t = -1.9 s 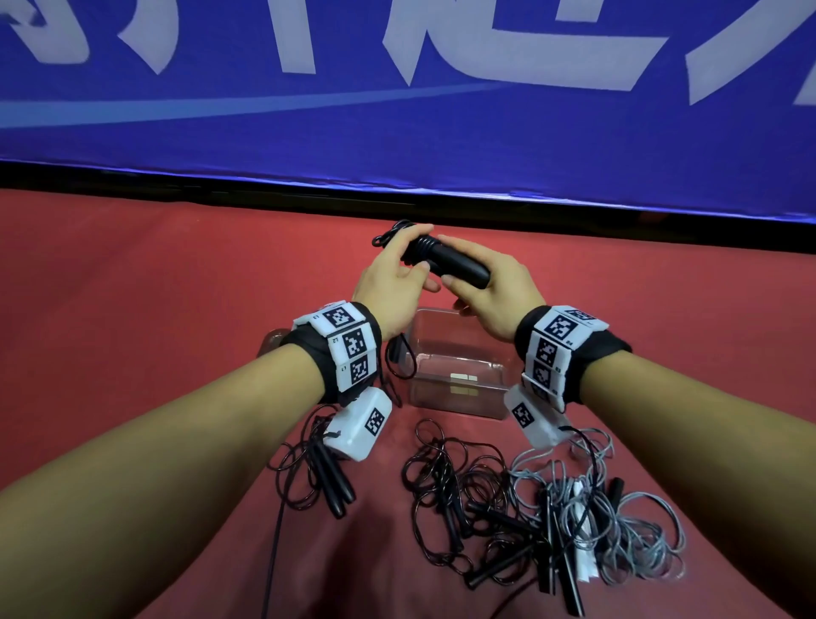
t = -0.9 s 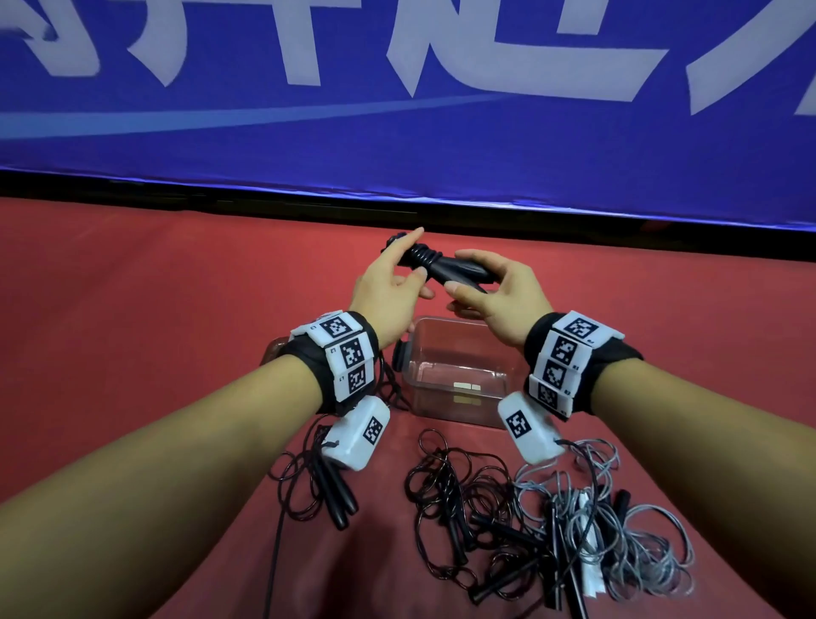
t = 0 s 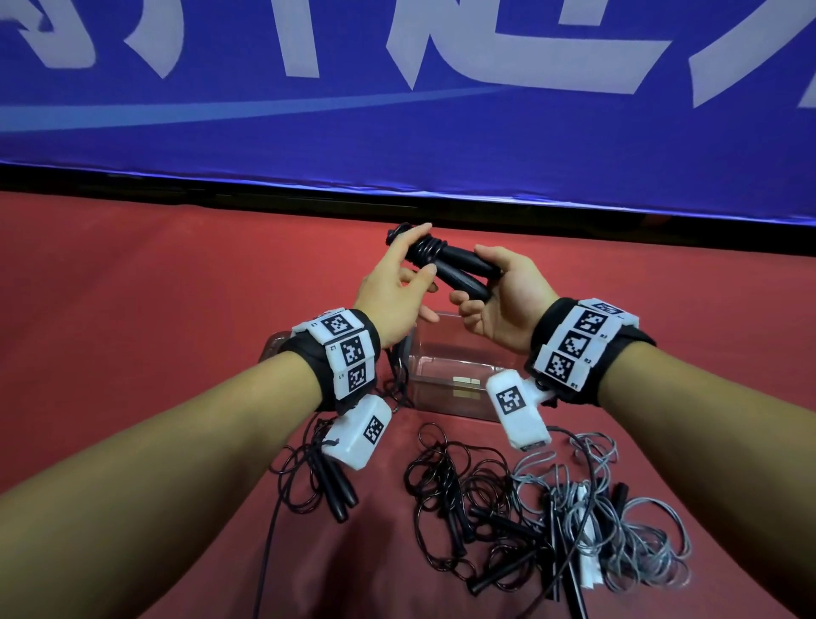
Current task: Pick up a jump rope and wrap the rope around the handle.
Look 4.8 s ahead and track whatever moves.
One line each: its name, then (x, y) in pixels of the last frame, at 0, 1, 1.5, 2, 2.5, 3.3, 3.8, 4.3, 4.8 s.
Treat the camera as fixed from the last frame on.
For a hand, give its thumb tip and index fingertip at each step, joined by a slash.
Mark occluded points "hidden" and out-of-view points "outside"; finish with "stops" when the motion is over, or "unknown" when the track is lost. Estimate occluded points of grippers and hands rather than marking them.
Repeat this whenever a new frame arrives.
black jump rope: (441, 257) (436, 273) (446, 257) (436, 265) (438, 266) (437, 253) (434, 259) (442, 255) (426, 265)
left hand: (431, 266)/(431, 223) (413, 277)/(428, 233) (417, 277)/(434, 225) (427, 258)/(428, 228) (424, 257)/(428, 235) (426, 256)/(427, 223) (426, 257)/(432, 235) (422, 301)/(421, 215) (422, 255)/(421, 229)
right hand: (472, 250)/(444, 268) (437, 310)/(452, 280) (448, 297)/(457, 267) (447, 305)/(449, 260) (459, 249)/(439, 275) (443, 268)/(453, 244) (475, 246)/(439, 278) (473, 244)/(455, 266) (443, 269)/(452, 241)

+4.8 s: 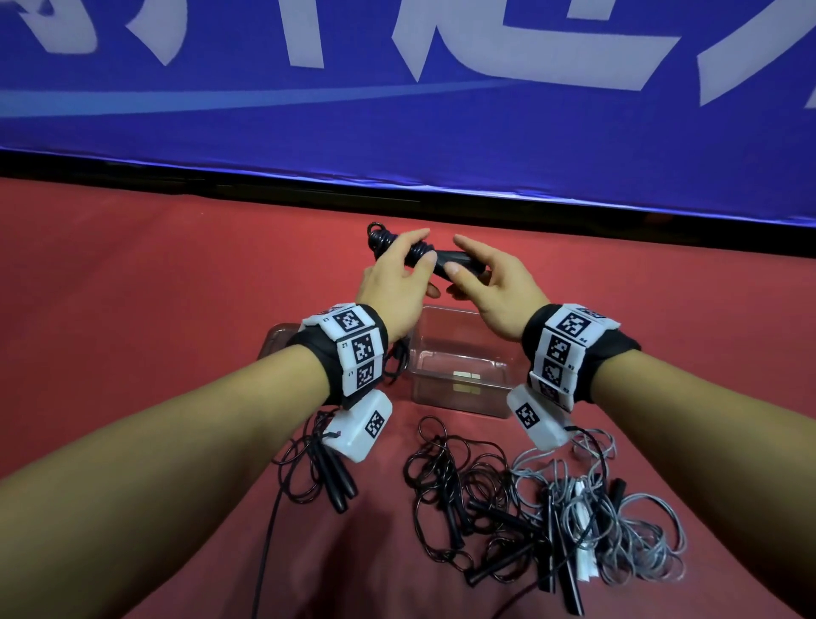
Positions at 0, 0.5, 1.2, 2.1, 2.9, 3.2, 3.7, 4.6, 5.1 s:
black jump rope: (431, 258) (434, 257) (441, 242) (437, 250) (440, 248) (444, 252) (446, 238) stops
left hand: (428, 248)/(427, 222) (430, 256)/(436, 237) (433, 261)/(430, 211) (422, 277)/(440, 222) (432, 244)/(446, 229) (434, 251)/(454, 227) (442, 259)/(455, 208) (433, 264)/(439, 217) (445, 246)/(437, 204)
right hand: (448, 262)/(457, 234) (451, 266)/(446, 260) (459, 272)/(455, 234) (458, 262)/(454, 271) (476, 235)/(449, 267) (474, 244)/(440, 274) (479, 236)/(460, 240) (454, 266)/(461, 249) (454, 276)/(471, 245)

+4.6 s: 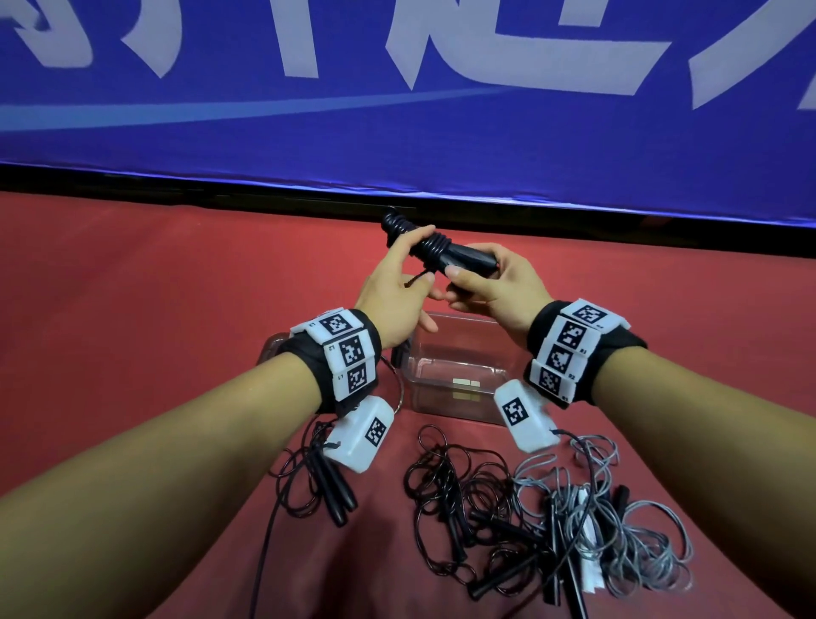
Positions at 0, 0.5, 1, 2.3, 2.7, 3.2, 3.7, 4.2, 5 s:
black jump rope: (439, 251) (443, 249) (423, 260) (450, 274) (439, 294) (425, 294) (429, 257) (422, 257) (431, 263)
left hand: (429, 273)/(434, 225) (441, 255)/(432, 212) (430, 261)/(435, 231) (451, 283)/(449, 238) (433, 292)/(431, 270) (426, 292)/(427, 267) (425, 260)/(421, 225) (426, 256)/(425, 226) (425, 258)/(430, 237)
right hand: (450, 274)/(457, 257) (450, 284)/(467, 252) (451, 250)/(433, 279) (467, 303)/(466, 266) (456, 314)/(444, 286) (448, 275)/(444, 310) (449, 289)/(453, 252) (468, 241)/(441, 283) (454, 285)/(456, 254)

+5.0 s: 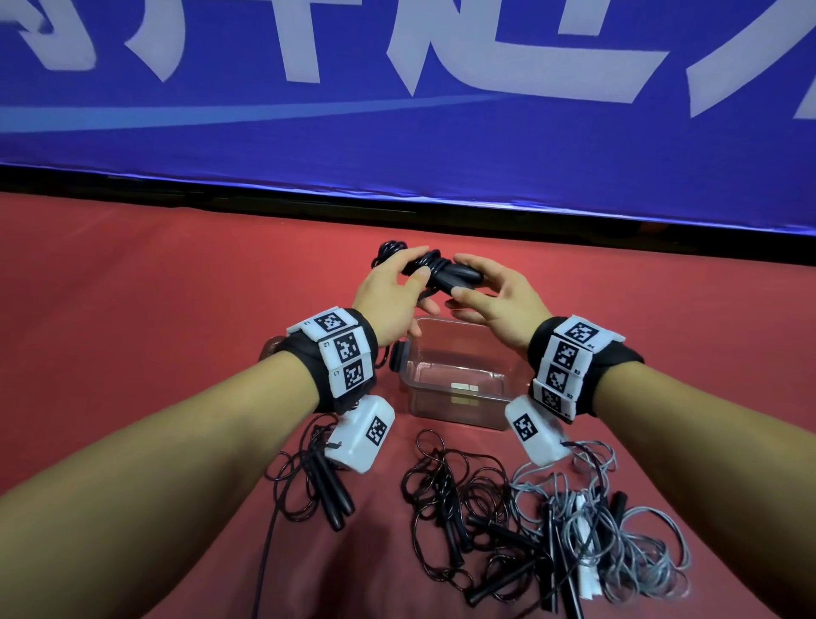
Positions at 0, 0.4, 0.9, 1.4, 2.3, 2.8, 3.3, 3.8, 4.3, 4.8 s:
black jump rope: (430, 268) (430, 262) (432, 263) (427, 267) (428, 266) (429, 258) (432, 260) (430, 266) (425, 281) (433, 285)
left hand: (424, 264)/(429, 242) (431, 272)/(432, 248) (430, 277)/(433, 235) (430, 268)/(435, 237) (432, 283)/(433, 245) (429, 283)/(433, 239) (410, 264)/(427, 252) (428, 264)/(421, 263) (416, 281)/(418, 292) (433, 295)/(431, 293)
right hand: (453, 291)/(455, 259) (446, 298)/(456, 273) (450, 289)/(464, 271) (460, 254)/(442, 283) (442, 292)/(450, 265) (436, 289)/(444, 246) (434, 291)/(446, 249) (437, 277)/(439, 255) (432, 291)/(433, 266) (436, 291)/(443, 278)

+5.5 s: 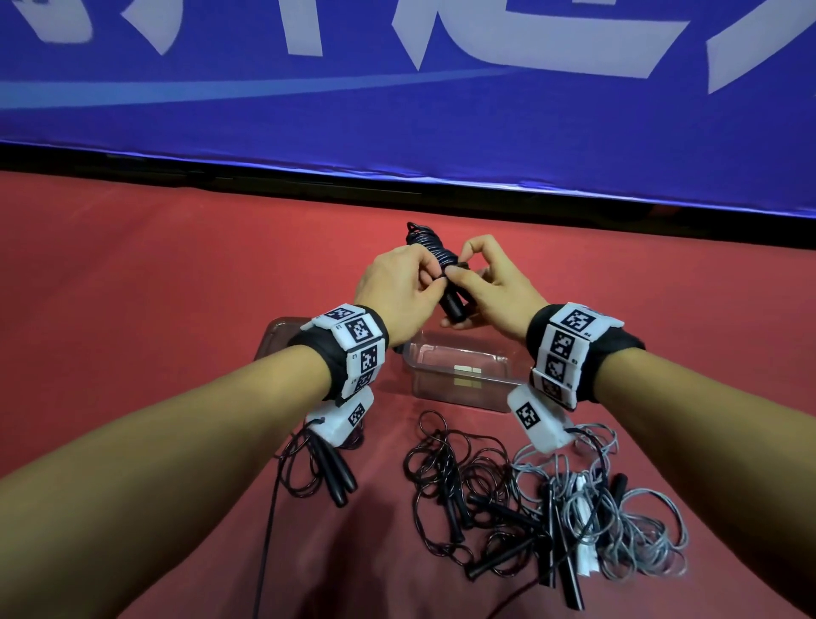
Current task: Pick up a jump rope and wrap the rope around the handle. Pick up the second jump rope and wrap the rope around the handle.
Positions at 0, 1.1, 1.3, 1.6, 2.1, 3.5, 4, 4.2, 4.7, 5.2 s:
black jump rope: (441, 265) (434, 273) (441, 273) (444, 264) (422, 313) (362, 474) (377, 487) stops
black jump rope: (321, 461) (321, 461) (321, 461) (321, 461) (321, 461) (317, 430) (337, 386) (354, 346) (461, 306) (506, 313)
left hand: (443, 280)/(440, 278) (436, 282)/(438, 263) (442, 280)/(441, 270) (429, 263)/(427, 270) (421, 307)/(407, 307) (347, 455)/(326, 462) (364, 391)/(361, 396) (378, 326)/(378, 330) (455, 251)/(458, 268) (466, 260)/(470, 287)
right hand: (451, 267)/(462, 263) (443, 268)/(448, 271) (453, 269)/(457, 269) (461, 266)/(466, 264) (423, 330)/(428, 304) (366, 469)/(368, 454) (364, 407)/(359, 380) (377, 340)/(367, 341) (421, 306)/(437, 268) (473, 305)/(465, 272)

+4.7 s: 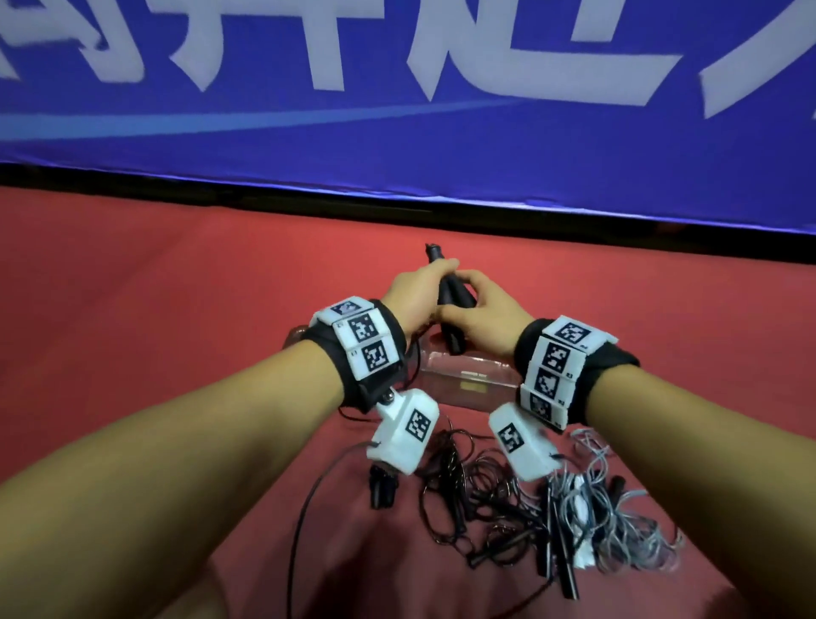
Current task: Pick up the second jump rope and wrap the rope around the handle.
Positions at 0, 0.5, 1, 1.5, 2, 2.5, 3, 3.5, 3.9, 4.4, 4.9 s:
black jump rope: (446, 301) (478, 306) (477, 290) (486, 285) (480, 302) (487, 287) (468, 295) (480, 293) (489, 291) (473, 298) (477, 287)
left hand: (454, 263)/(457, 278) (462, 270)/(467, 294) (436, 249)/(454, 260) (472, 273)/(470, 305) (471, 254)/(452, 291) (466, 254)/(465, 285) (456, 259)/(443, 285) (465, 247)/(450, 286) (466, 255)/(459, 287) (457, 255)/(444, 279) (463, 261)/(446, 295)
right hand: (424, 310)/(439, 278) (469, 309)/(463, 281) (469, 283)/(458, 271) (469, 298)/(475, 251) (465, 310)/(465, 255) (494, 302)/(477, 244) (463, 307)/(463, 260) (472, 304)/(473, 254) (485, 302)/(481, 243) (470, 314)/(466, 260) (470, 294)/(471, 265)

